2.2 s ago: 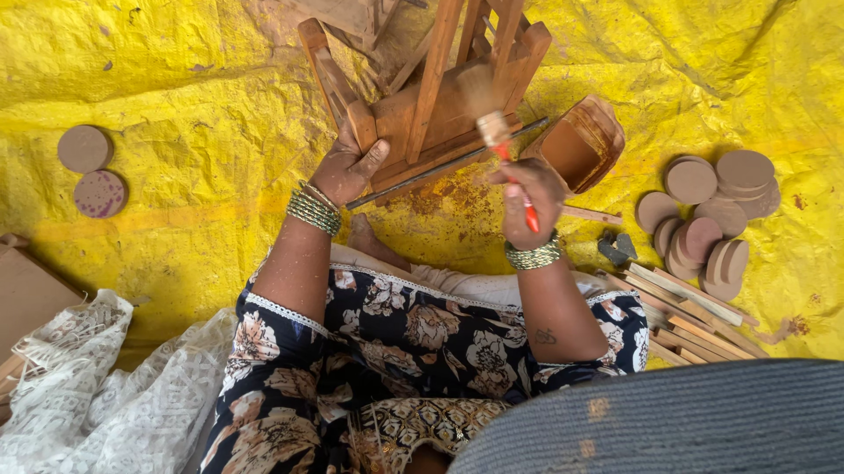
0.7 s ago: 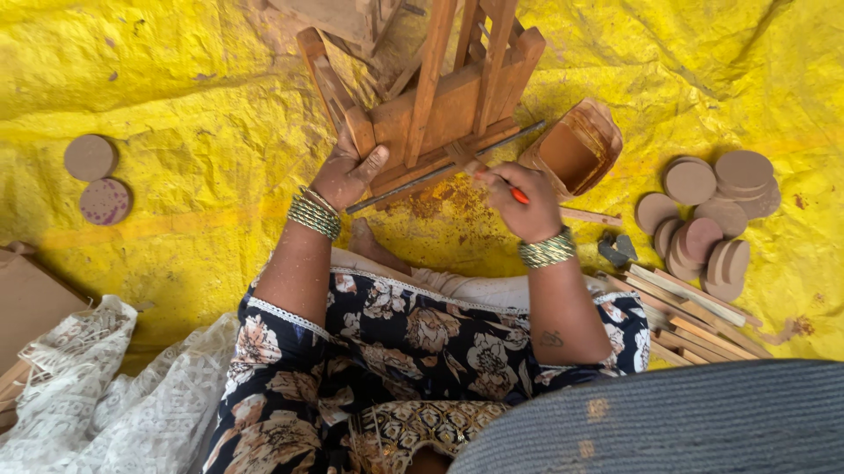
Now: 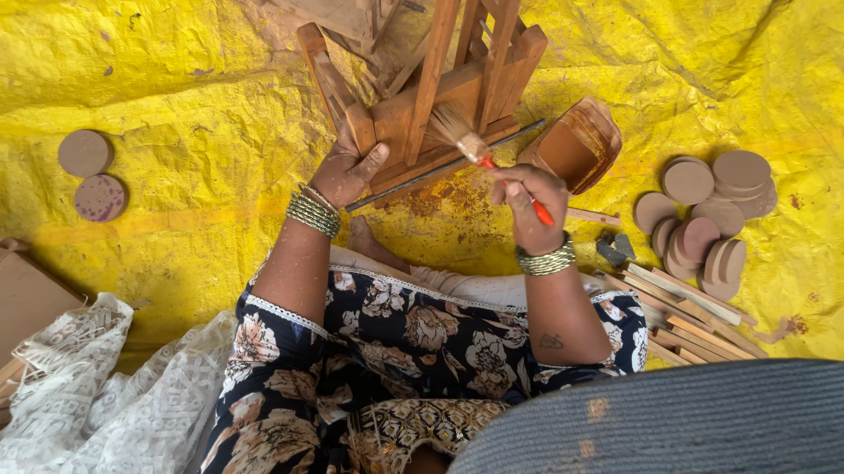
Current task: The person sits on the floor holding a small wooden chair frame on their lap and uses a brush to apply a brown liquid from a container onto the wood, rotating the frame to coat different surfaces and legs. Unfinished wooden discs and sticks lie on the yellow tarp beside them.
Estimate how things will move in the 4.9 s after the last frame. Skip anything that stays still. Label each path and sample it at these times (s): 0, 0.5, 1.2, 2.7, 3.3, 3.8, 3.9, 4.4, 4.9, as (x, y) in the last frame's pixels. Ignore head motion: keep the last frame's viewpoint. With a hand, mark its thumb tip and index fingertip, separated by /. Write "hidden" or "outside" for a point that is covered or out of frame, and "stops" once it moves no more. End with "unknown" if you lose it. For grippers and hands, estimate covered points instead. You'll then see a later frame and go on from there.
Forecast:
paintbrush with orange handle: (489, 163) (475, 177) (449, 186) (524, 155) (544, 157) (533, 151) (551, 152) (557, 149) (531, 162)
right hand: (506, 184)/(490, 176) (487, 189)/(477, 187) (450, 195)/(450, 189) (532, 151)/(530, 156) (550, 150)/(548, 150) (543, 147)/(537, 151) (561, 145)/(555, 144) (563, 144)/(557, 151) (564, 144)/(554, 154)

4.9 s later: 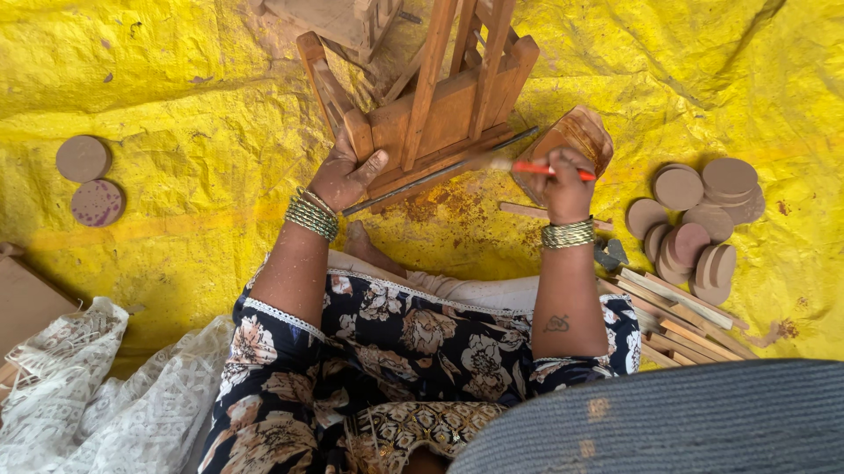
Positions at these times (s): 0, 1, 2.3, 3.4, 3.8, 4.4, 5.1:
paintbrush with orange handle: (525, 167) (525, 162) (447, 197) (433, 191) (415, 215) (401, 206) (484, 189)
left hand: (385, 156)/(359, 119) (386, 156)/(360, 116) (383, 157)/(354, 118) (344, 128)/(358, 116) stops
right hand: (557, 149)/(547, 159) (533, 156)/(535, 168) (457, 197)/(451, 204) (434, 230)/(435, 214) (419, 232)/(419, 226) (404, 237)/(405, 227) (472, 189)/(473, 182)

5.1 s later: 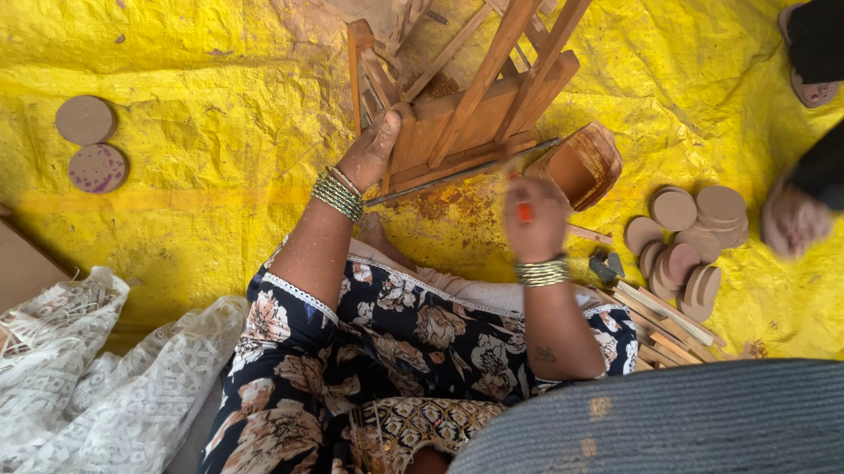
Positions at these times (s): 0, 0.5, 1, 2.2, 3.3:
paintbrush with orange handle: (520, 191) (457, 198) (552, 174) (570, 164) (553, 167)
right hand: (507, 191)/(509, 183) (464, 210)/(460, 206) (553, 171)/(554, 166) (566, 168)/(566, 164) (555, 186)/(559, 176)

